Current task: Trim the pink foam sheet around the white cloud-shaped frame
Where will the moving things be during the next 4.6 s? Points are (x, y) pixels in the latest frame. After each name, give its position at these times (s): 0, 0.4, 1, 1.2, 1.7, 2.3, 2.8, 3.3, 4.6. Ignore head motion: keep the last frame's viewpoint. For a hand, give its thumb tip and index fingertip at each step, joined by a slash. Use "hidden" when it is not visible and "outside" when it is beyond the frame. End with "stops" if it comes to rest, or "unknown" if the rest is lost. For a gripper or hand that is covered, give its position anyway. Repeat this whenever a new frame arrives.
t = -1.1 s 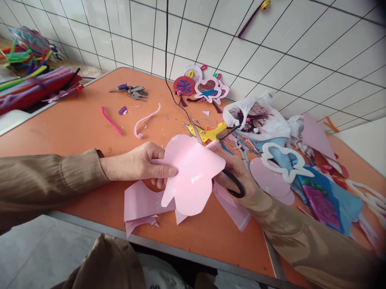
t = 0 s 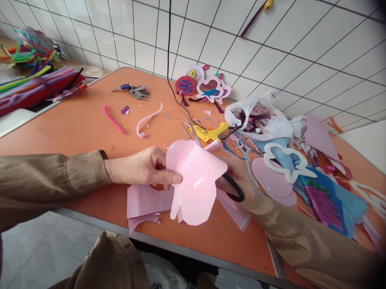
pink flower-shaped foam sheet: (195, 180) (195, 182) (195, 182) (195, 182) (195, 182) (192, 175) (190, 171) (185, 164) (171, 154)
left hand: (190, 189)/(164, 190) (192, 189)/(155, 186) (184, 184)/(161, 190) (184, 183)/(161, 189) (181, 183)/(164, 190) (183, 178)/(161, 183) (179, 172)/(161, 177) (172, 161)/(155, 166) (167, 149)/(155, 153)
right hand: (204, 182)/(208, 182) (201, 185)/(205, 183) (203, 186)/(203, 182) (203, 185)/(204, 181) (204, 188)/(204, 183) (209, 179)/(208, 181) (210, 176)/(208, 181) (214, 175)/(210, 180) (211, 176)/(197, 170)

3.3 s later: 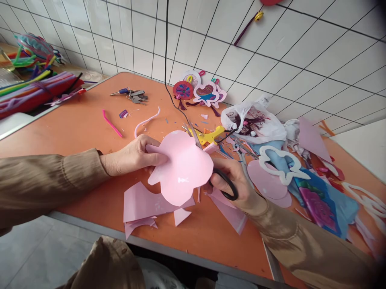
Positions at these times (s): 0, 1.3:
pink flower-shaped foam sheet: (182, 167) (168, 157)
left hand: (169, 165)/(152, 169) (164, 152)/(152, 156)
right hand: (208, 177)/(205, 183) (206, 178)/(194, 173)

